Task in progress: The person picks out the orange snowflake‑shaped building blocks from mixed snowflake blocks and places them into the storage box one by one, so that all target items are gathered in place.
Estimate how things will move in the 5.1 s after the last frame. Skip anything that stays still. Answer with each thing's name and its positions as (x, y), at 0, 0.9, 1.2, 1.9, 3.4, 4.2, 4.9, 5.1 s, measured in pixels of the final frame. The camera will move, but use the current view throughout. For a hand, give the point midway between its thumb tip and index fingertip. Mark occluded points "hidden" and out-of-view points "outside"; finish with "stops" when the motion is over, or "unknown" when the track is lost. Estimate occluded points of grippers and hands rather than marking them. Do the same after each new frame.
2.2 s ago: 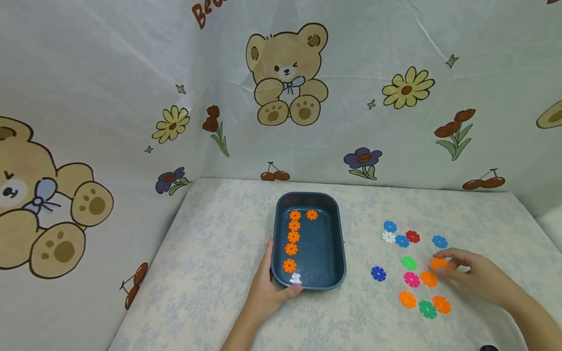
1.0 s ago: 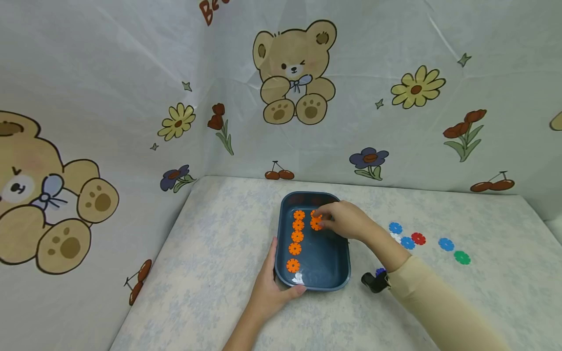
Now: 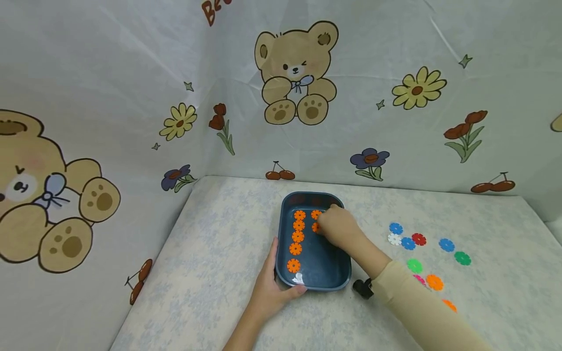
orange snowflake block: (435, 283) (435, 283) (435, 283) (437, 280) (319, 244) (315, 238) stops
right hand: (323, 229) (427, 264) (438, 284) (441, 284) (321, 246) (324, 247) (378, 256) (403, 280)

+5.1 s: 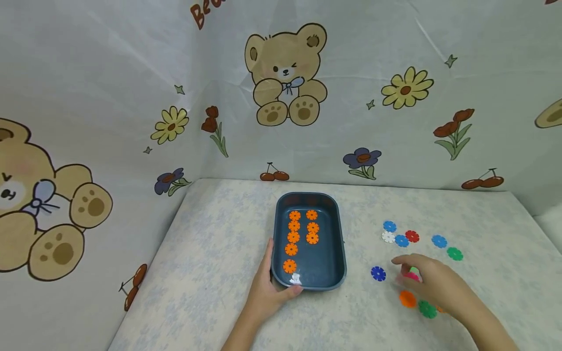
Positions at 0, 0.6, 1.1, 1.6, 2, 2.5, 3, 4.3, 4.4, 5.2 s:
orange snowflake block: (407, 299) (409, 300) (384, 276) (340, 255) (311, 252) stops
orange snowflake block: (441, 309) (441, 309) (441, 309) (441, 309) (441, 309) (441, 309) (441, 309) (441, 302) (441, 302) (414, 269)
right hand: (396, 277) (410, 305) (387, 280) (341, 255) (311, 256) (314, 259) (316, 259) (437, 302) (439, 305) (414, 272)

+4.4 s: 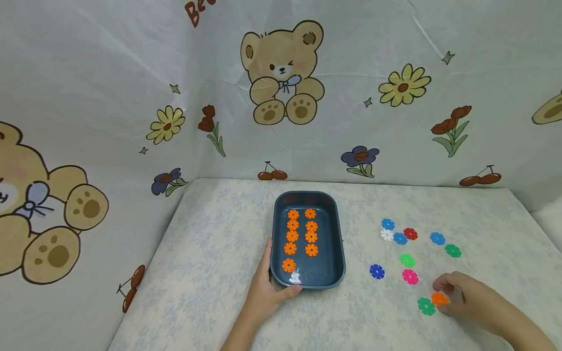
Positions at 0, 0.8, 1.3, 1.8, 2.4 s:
orange snowflake block: (440, 299) (413, 267) (332, 255) (311, 262) (310, 265)
right hand: (438, 302) (413, 270) (334, 259) (311, 268) (313, 273)

